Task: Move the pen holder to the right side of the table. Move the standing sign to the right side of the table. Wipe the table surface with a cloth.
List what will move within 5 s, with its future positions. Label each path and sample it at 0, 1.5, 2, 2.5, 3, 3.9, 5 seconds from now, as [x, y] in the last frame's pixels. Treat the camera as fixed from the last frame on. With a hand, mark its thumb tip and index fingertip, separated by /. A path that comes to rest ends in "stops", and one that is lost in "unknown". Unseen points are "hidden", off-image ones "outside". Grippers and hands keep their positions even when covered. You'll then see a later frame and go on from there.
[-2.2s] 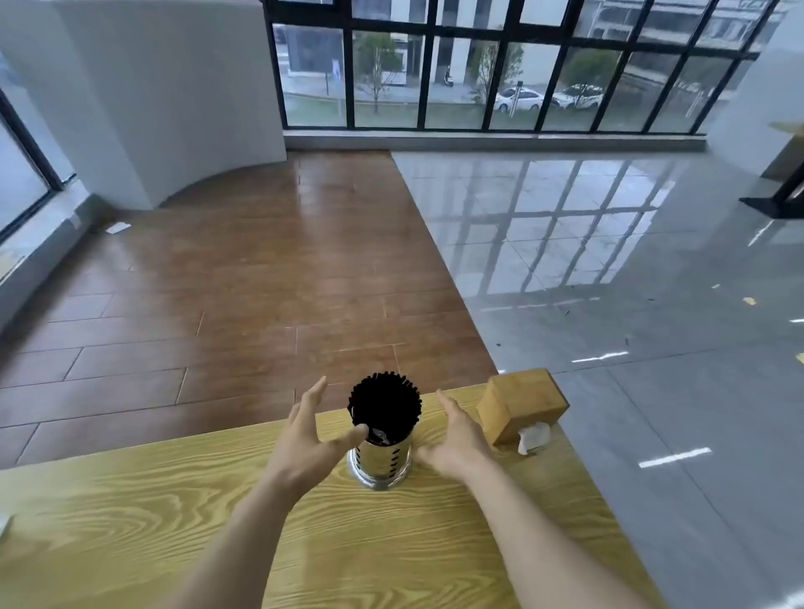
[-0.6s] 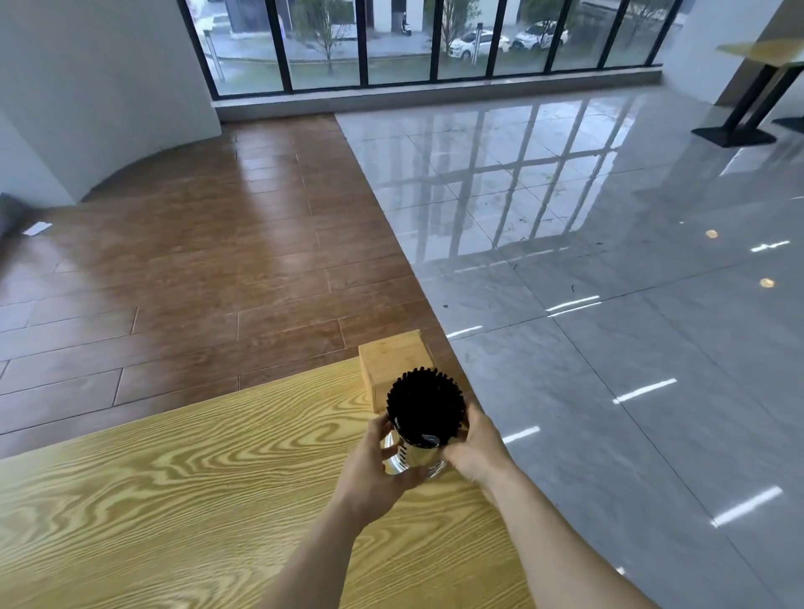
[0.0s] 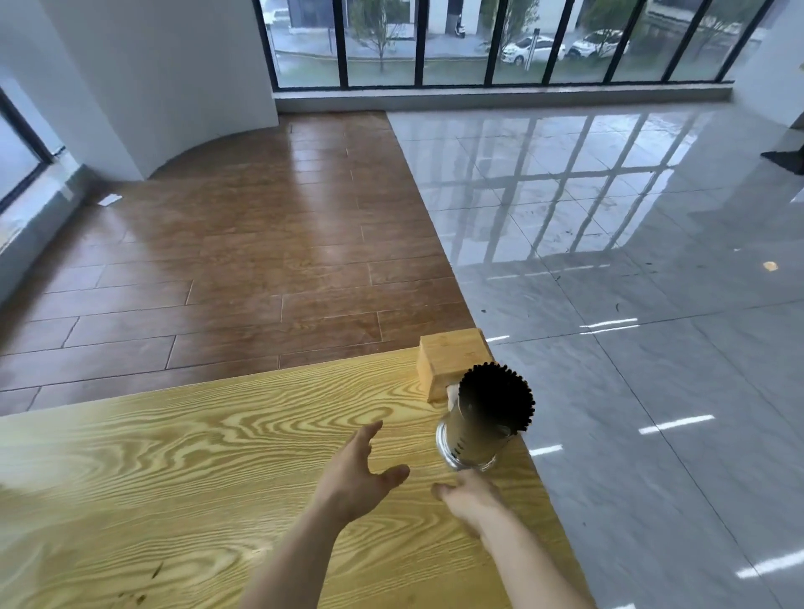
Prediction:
white acrylic standing sign: hidden outside outside [103, 439] [454, 506] [528, 508] [486, 514]
left hand: [409, 465]/[381, 415] outside outside [15, 485]/[9, 407] [371, 546]/[375, 471] [439, 563]/[431, 482] outside
right hand: [430, 483]/[452, 475] outside outside [163, 454]/[218, 407] [522, 514]/[533, 478] [579, 514]/[615, 484] outside

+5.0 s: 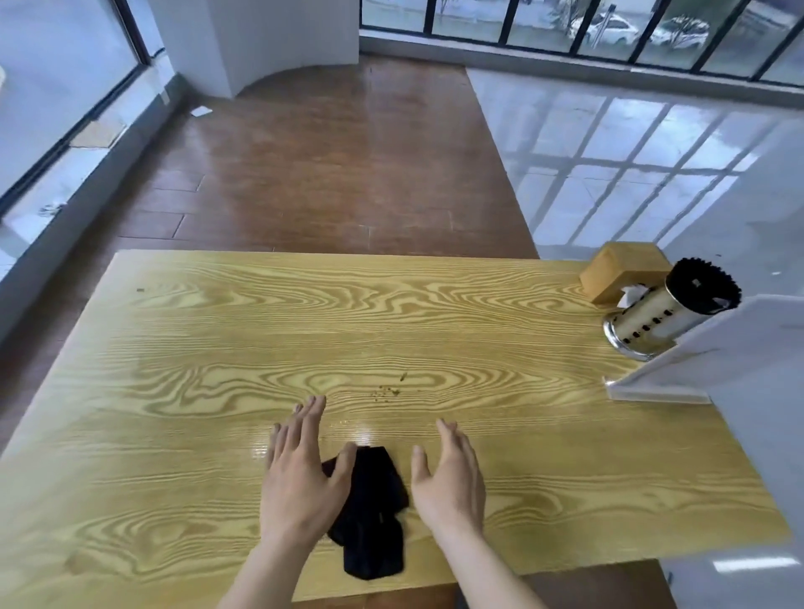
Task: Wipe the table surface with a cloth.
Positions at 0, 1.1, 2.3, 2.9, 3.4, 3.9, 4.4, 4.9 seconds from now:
black cloth: [369, 509] [413, 426] [363, 368] [266, 414] [342, 390] [236, 409] [336, 395] [264, 426]
left hand: [351, 438]/[319, 390] [300, 405]/[278, 378] [287, 400]/[265, 372] [217, 427]/[197, 399] [217, 446]/[192, 419] [211, 452]/[188, 420] [205, 446]/[178, 421] [205, 450]/[179, 421]
right hand: [420, 440]/[444, 410] [388, 428]/[403, 396] [361, 364]/[358, 350] [244, 436]/[235, 406] [330, 392]/[339, 365] [221, 427]/[215, 396] [329, 393]/[341, 365] [250, 443]/[245, 409]

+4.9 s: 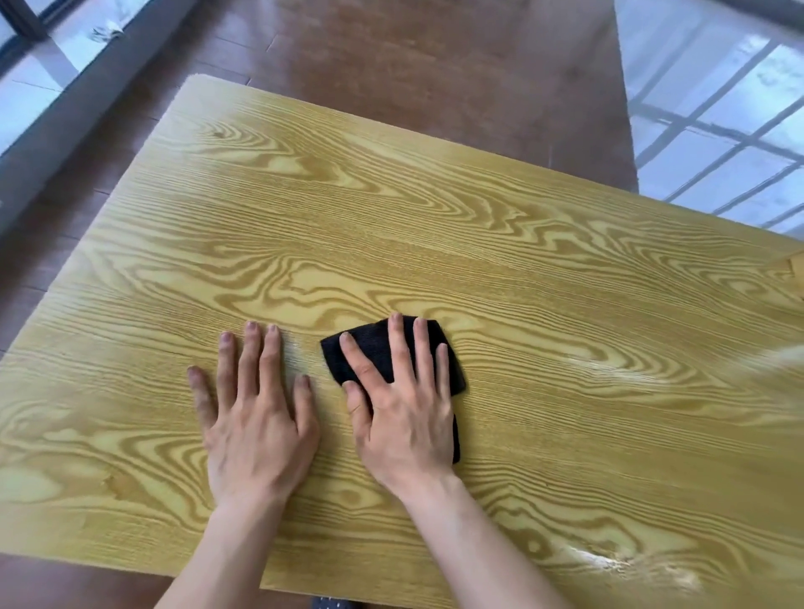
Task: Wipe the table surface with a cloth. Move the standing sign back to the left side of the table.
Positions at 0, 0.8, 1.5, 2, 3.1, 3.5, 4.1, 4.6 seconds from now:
white acrylic standing sign: outside outside outside outside outside [651, 291] [315, 112] [291, 109]
black cloth: [397, 372] [369, 372] [579, 535] outside hidden hidden hidden hidden
left hand: [298, 377]/[265, 329] [307, 374]/[268, 326] [439, 482]/[396, 395] outside/[775, 441] outside outside/[753, 223] outside outside
right hand: [355, 381]/[352, 333] [321, 378]/[316, 333] [498, 515]/[512, 451] outside outside outside [364, 31]/[377, 22] [338, 13]/outside

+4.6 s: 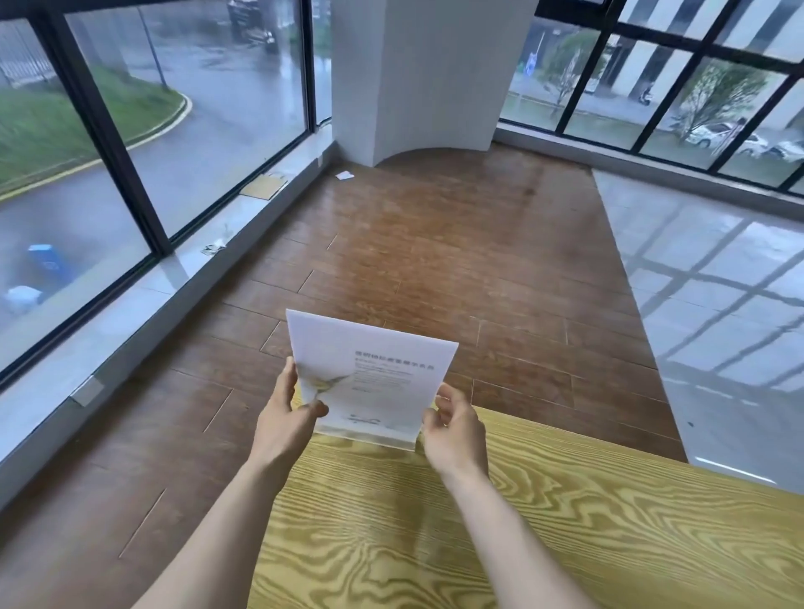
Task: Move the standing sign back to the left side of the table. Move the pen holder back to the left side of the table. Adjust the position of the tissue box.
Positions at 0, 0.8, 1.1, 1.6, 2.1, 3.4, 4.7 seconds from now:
metal pen holder with black sticks: outside outside outside outside outside [784, 504] [784, 504]
white acrylic standing sign: [367, 379] [352, 405] [352, 405] [352, 405] [352, 405] hidden hidden
left hand: [321, 412]/[299, 350] outside/[672, 553] outside outside outside outside outside
right hand: [428, 412]/[435, 388] outside outside outside outside outside outside

